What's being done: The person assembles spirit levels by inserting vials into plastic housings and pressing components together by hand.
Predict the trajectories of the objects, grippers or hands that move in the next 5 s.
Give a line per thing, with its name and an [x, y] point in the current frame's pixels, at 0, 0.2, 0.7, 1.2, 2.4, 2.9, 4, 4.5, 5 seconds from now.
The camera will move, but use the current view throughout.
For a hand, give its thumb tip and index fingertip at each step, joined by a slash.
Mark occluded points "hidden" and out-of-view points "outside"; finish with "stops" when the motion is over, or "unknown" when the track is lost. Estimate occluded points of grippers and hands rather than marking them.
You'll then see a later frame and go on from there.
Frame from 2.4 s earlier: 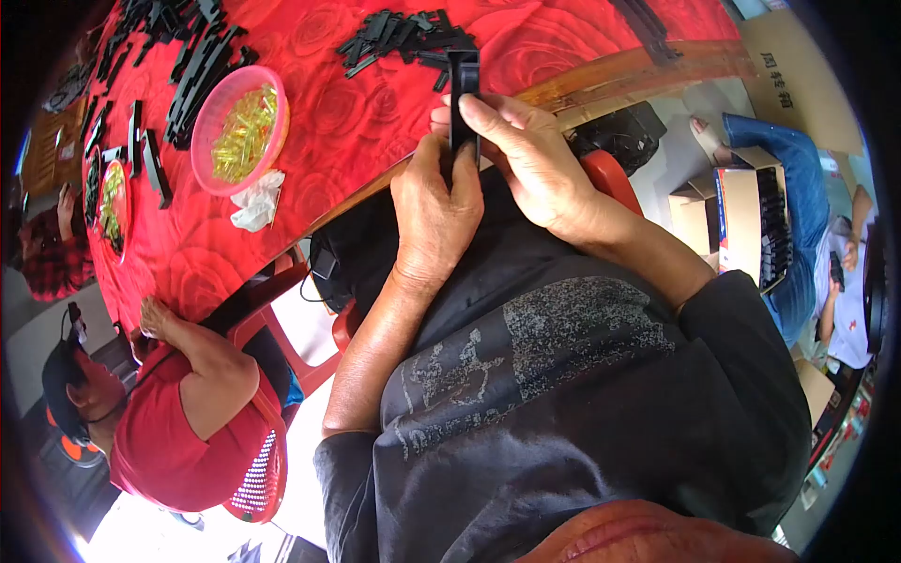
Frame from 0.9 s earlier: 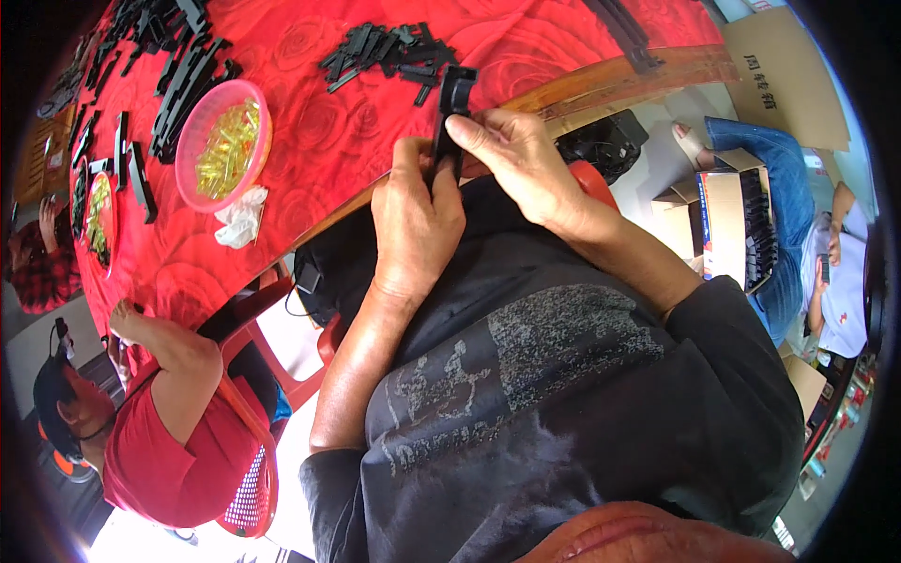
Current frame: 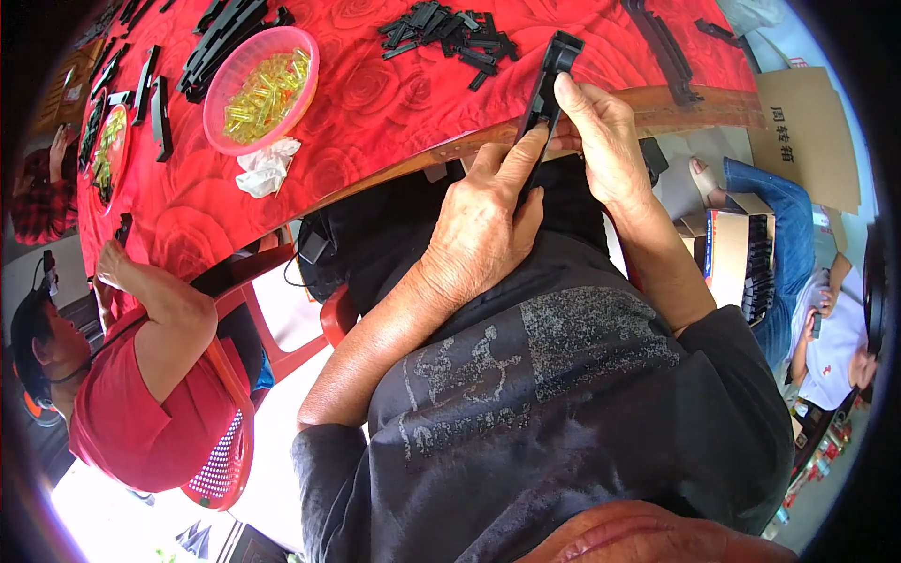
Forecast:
black plastic level housing: [542, 110] [542, 111] [538, 114] [517, 122] [556, 115] [545, 115] [534, 109] [543, 102] [556, 103]
yellow-green bubble vial: hidden hidden hidden [517, 140] [556, 129] hidden [532, 126] [543, 120] [553, 115]
left hand: [534, 197]/[535, 132] [531, 195]/[539, 126] [529, 193]/[537, 132] [520, 182]/[515, 151] [541, 182]/[517, 138] [544, 174]/[530, 141] [513, 150]/[505, 151] [542, 184]/[538, 124] [535, 189]/[552, 129]
right hand: [560, 76]/[554, 114] [559, 79]/[561, 119] [554, 83]/[565, 126] [531, 86]/[526, 127] [601, 77]/[572, 90] [558, 121]/[556, 95] [532, 137]/[534, 120] [560, 103]/[552, 106] [592, 78]/[560, 90]

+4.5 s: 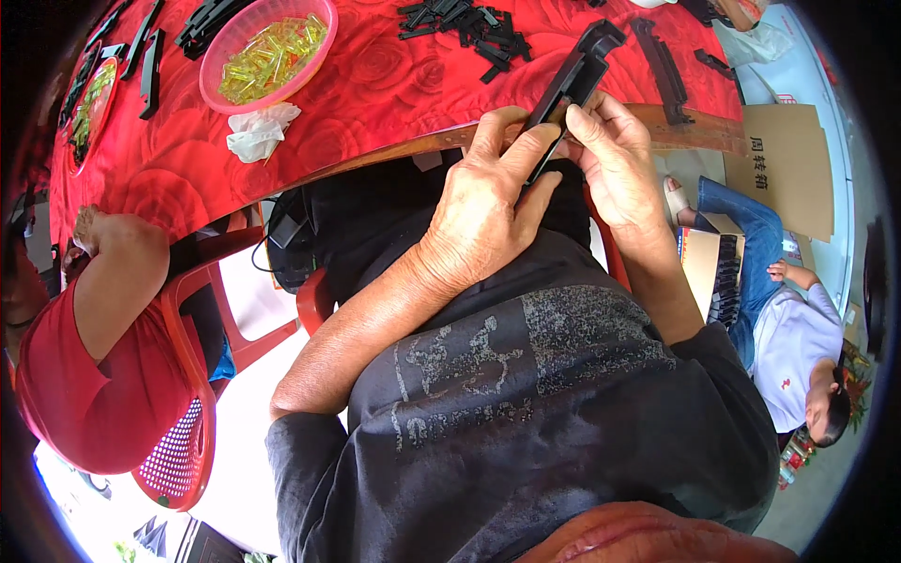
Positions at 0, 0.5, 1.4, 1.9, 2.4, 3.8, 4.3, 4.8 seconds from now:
yellow-green bubble vial: [556, 119] [568, 115] [571, 117] [575, 121] [574, 117] [556, 110] [551, 97] [560, 106]
left hand: [549, 179]/[556, 121] [540, 184]/[566, 128] [553, 184]/[559, 137] [557, 187]/[566, 142] [555, 182]/[563, 141] [526, 130]/[535, 139] [524, 127]/[528, 126] [553, 165]/[537, 136]
right hand: [575, 105]/[566, 107] [609, 87]/[576, 93] [608, 76]/[583, 98] [611, 76]/[585, 99] [607, 74]/[586, 97] [581, 75]/[552, 92] [594, 77]/[559, 93] [591, 100]/[574, 96]

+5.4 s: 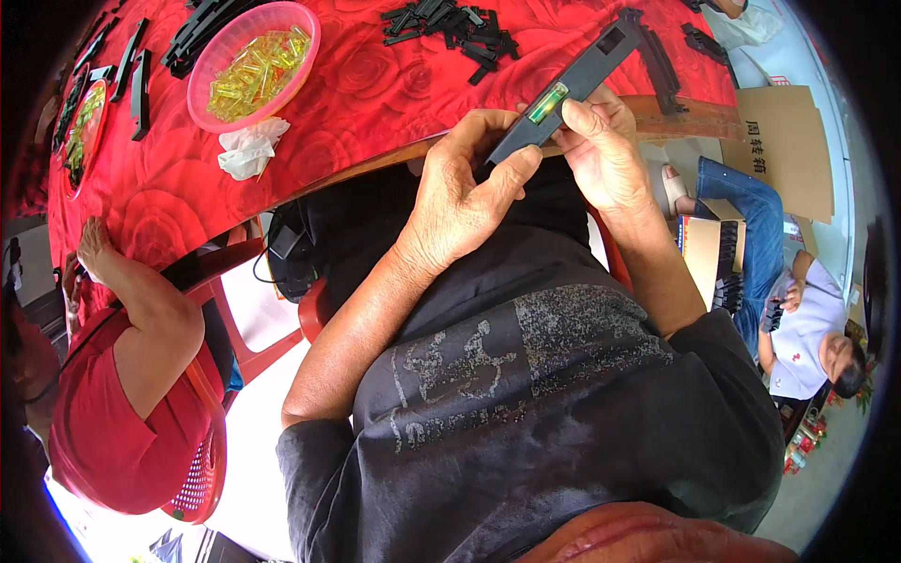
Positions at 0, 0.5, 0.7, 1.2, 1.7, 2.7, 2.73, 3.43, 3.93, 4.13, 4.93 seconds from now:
black plastic level housing: [556, 99] [558, 91] [558, 91] [560, 95] [537, 99] [558, 95] [558, 95] [557, 97] [559, 100] [557, 101] [567, 113]
yellow-green bubble vial: [548, 103] [543, 101] [544, 101] [547, 106] [532, 107] [557, 112] [556, 111] [560, 106] [563, 106] [563, 101] [572, 113]
left hand: [541, 155]/[525, 131] [538, 157]/[524, 138] [537, 151]/[526, 133] [539, 160]/[527, 144] [528, 160]/[508, 146] [532, 184]/[544, 133] [533, 185]/[544, 135] [529, 185]/[537, 142] [529, 184]/[535, 149] [527, 181]/[532, 155] [475, 80]/[457, 76]
right hand: [564, 105]/[570, 101] [562, 98]/[569, 96] [560, 98]/[564, 93] [559, 105]/[557, 93] [547, 104]/[528, 98] [590, 91]/[546, 78] [591, 89]/[546, 76] [595, 90]/[544, 73] [593, 84]/[544, 70] [593, 83]/[552, 77] [587, 93]/[552, 82]

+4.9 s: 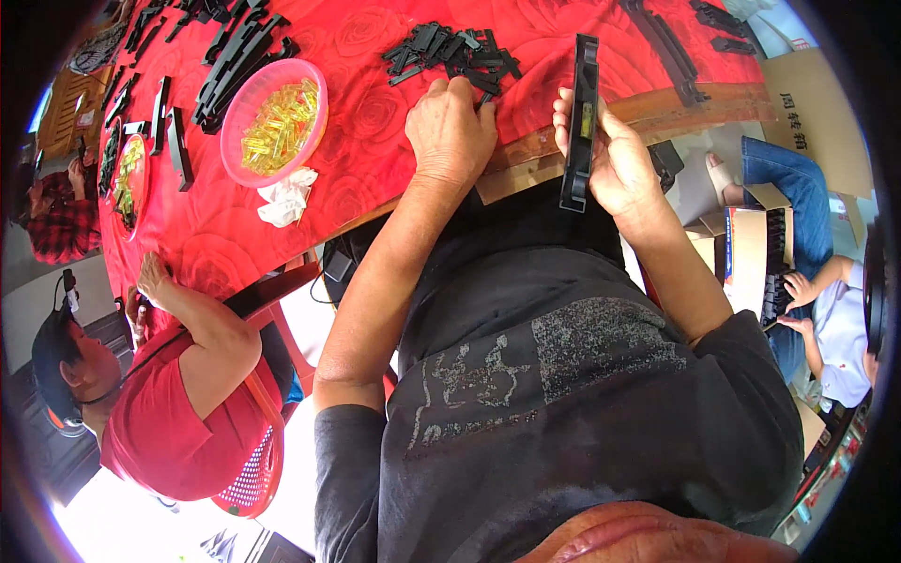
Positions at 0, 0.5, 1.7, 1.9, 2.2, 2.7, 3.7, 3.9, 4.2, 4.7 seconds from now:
black plastic level housing: [581, 124] [577, 125] [554, 128] [550, 140] [529, 179] [534, 198] [546, 178] [541, 167] [548, 165] [556, 166]
yellow-green bubble vial: [586, 122] [581, 122] [558, 127] [554, 137] [529, 181] [528, 188] [540, 165] [535, 153] hidden hidden
small black plastic cover strip: hidden hidden [525, 131] [520, 137] [506, 170] [509, 187] [517, 172] [503, 157] [514, 156] [525, 160]
left hand: [486, 104]/[468, 102] [456, 105]/[441, 106] [504, 144]/[513, 144] [498, 139]/[502, 133] [496, 155]/[500, 142] [483, 180]/[489, 172] [501, 170]/[501, 157] [494, 160]/[496, 144] [489, 156]/[491, 146] [501, 156]/[503, 145]
right hand: [598, 99]/[561, 93] [596, 99]/[563, 96] [572, 108]/[537, 105] [566, 115]/[537, 124] [540, 193]/[507, 175] [543, 231]/[527, 200] [560, 197]/[545, 180] [564, 194]/[547, 175] [567, 188]/[548, 169] [569, 187]/[548, 167]

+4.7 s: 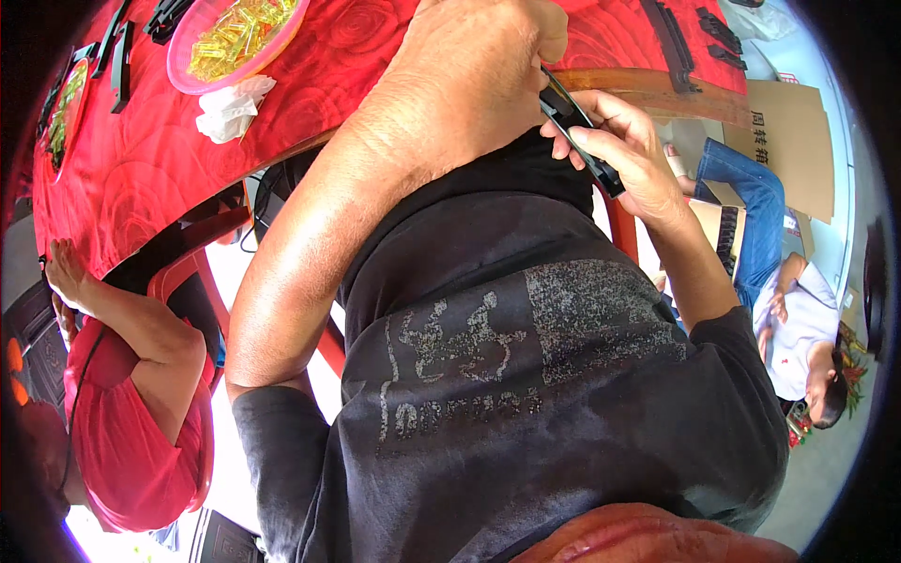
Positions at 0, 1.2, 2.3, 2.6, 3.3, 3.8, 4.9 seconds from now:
black plastic level housing: [560, 110] [564, 113] [569, 109] [560, 109] [555, 50] [502, 1] outside
left hand: [526, 76]/[534, 64] [543, 77]/[550, 64] [540, 83]/[548, 53] [510, 69]/[537, 33] [542, 86]/[530, 36] [542, 70]/[493, 19] [563, 77]/[484, 18]
right hand: [574, 133]/[549, 110] [571, 132]/[548, 115] [569, 124]/[547, 117] [559, 123]/[541, 123] [570, 85]/[558, 80] [524, 47]/[522, 44] [502, 42]/[498, 36]

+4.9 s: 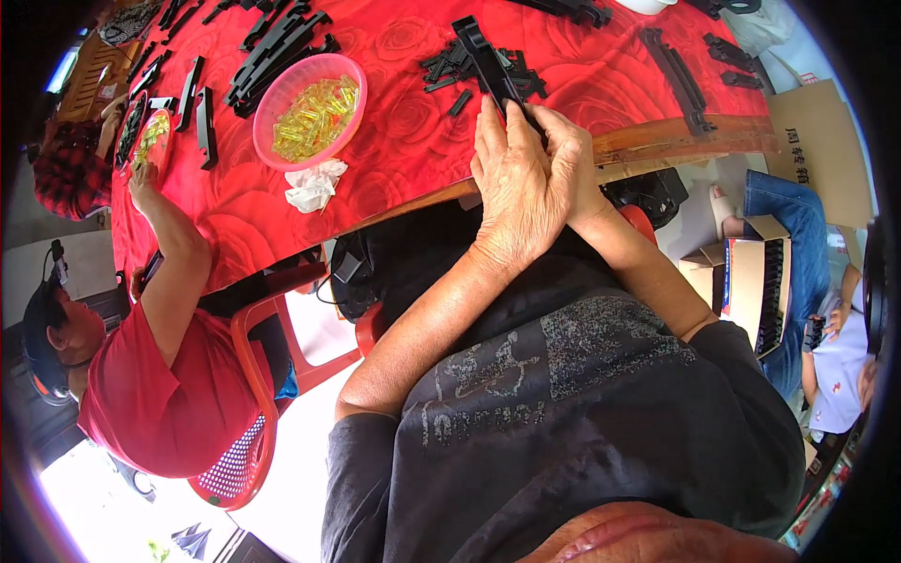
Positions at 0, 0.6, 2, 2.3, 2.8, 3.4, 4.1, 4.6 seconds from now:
black plastic level housing: [497, 84] [513, 84] [547, 145] [569, 165] [584, 172] [587, 171] [578, 171] [581, 177]
small black plastic cover strip: hidden hidden hidden [576, 165] [585, 183] [588, 184] [581, 181] [577, 188]
left hand: [572, 151]/[503, 106] [534, 120]/[471, 87] [547, 150]/[552, 158] [571, 176]/[572, 188] [577, 197]/[576, 202] [581, 193]/[573, 197] [573, 192]/[571, 192] [546, 226]/[555, 152]
right hand: [519, 128]/[516, 121] [527, 120]/[527, 122] [584, 81]/[539, 90] [613, 75]/[546, 73] [636, 84]/[584, 75] [641, 92]/[584, 79] [620, 92]/[576, 85] [625, 89]/[580, 82]

